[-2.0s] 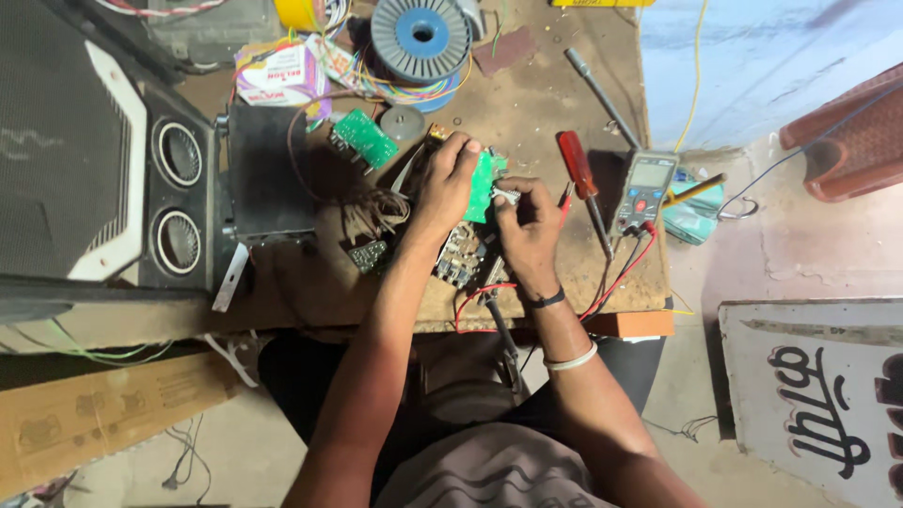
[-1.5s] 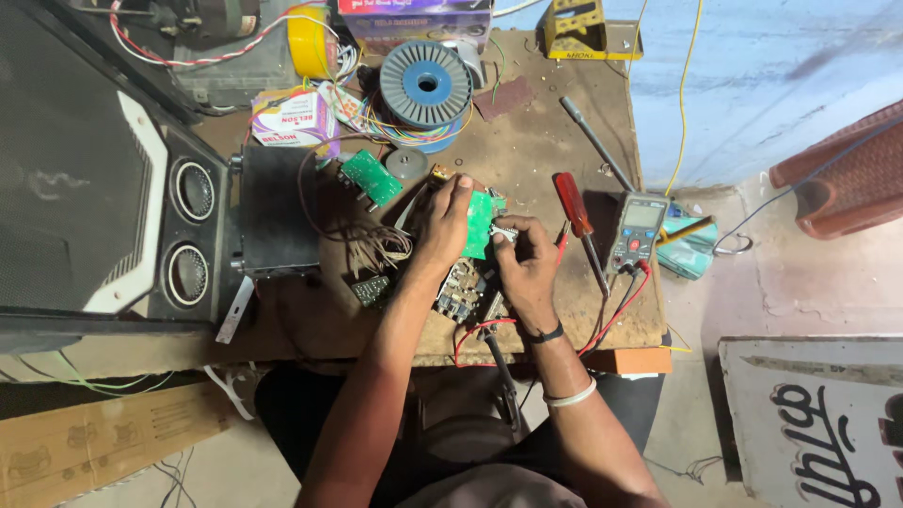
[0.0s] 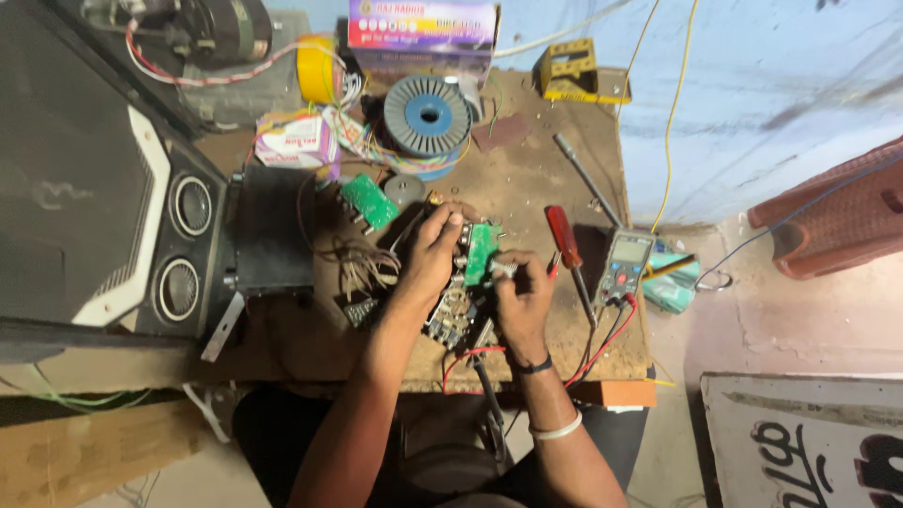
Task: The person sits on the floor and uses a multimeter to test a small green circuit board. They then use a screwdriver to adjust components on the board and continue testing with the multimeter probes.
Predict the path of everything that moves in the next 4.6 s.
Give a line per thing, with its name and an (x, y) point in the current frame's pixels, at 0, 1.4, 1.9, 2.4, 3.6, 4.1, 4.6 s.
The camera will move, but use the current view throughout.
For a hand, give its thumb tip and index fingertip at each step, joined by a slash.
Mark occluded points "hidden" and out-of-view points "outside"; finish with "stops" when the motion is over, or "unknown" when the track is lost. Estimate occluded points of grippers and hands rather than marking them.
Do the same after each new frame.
small green circuit board: (480, 251) (483, 228) (481, 241) stops
small silver metal component: (504, 268) (508, 246) (508, 252) (521, 244) (511, 246) (505, 249) (497, 252)
left hand: (460, 214)/(474, 220) (473, 224)/(465, 207) (478, 239)/(482, 229) (488, 244)/(480, 214) (499, 254)/(483, 214) (476, 236)/(478, 215) (479, 239)/(479, 221)
right hand: (499, 272)/(500, 262) (503, 254)/(513, 238) (501, 254)/(506, 245) (521, 249)/(524, 235) (512, 250)/(519, 241) (501, 251)/(508, 241) (501, 258)/(501, 246)

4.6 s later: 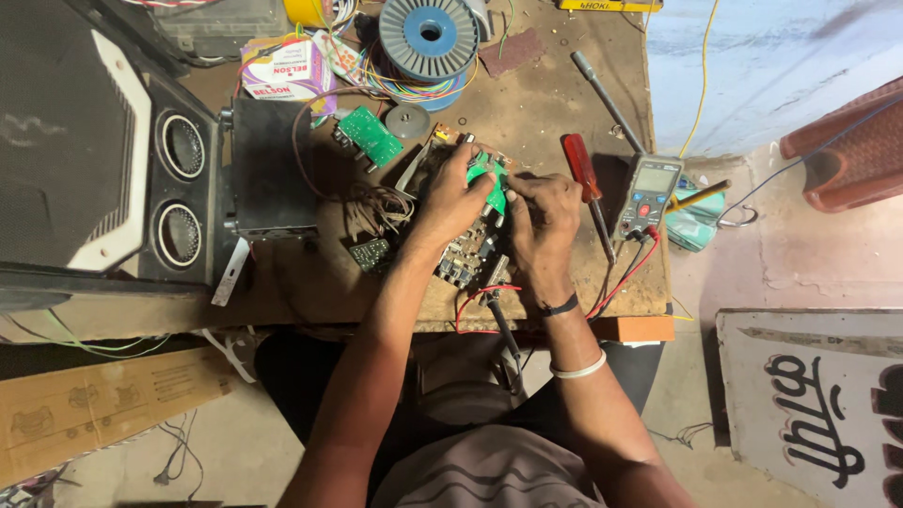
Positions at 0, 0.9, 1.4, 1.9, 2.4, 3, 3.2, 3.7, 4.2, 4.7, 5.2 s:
small silver metal component: (509, 189) hidden hidden hidden hidden hidden hidden hidden (536, 187) (532, 188) hidden
right hand: (513, 196)/(513, 183) (507, 209)/(512, 196) (511, 204)/(513, 191) (504, 203)/(508, 192) (507, 204)/(510, 191) (504, 202)/(505, 190) (505, 199)/(507, 188) (505, 203)/(509, 192) (546, 186)/(539, 178) (531, 191)/(530, 176) (507, 197)/(511, 180)

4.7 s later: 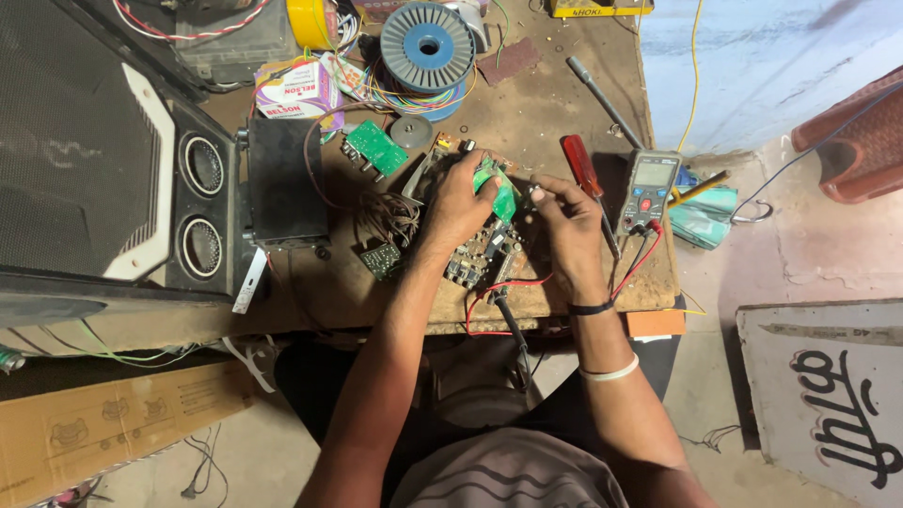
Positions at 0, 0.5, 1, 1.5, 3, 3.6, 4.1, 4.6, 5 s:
small green circuit board: (497, 189) (493, 184) (495, 179) (498, 183) (489, 182) (457, 188) (430, 174) (445, 183) (487, 188)
left hand: (498, 181)/(491, 158) (499, 181)/(494, 161) (500, 180)/(496, 160) (500, 178)/(495, 156) (494, 179)/(493, 163) (468, 177)/(463, 161) (444, 170)/(442, 158) (457, 175)/(449, 156) (492, 181)/(484, 159)
right hand: (536, 193)/(534, 179) (512, 200)/(514, 184) (512, 203)/(515, 190) (518, 204)/(519, 188) (508, 205)/(508, 188) (483, 203)/(484, 190) (467, 198)/(470, 190) (477, 207)/(480, 189) (505, 210)/(508, 194)

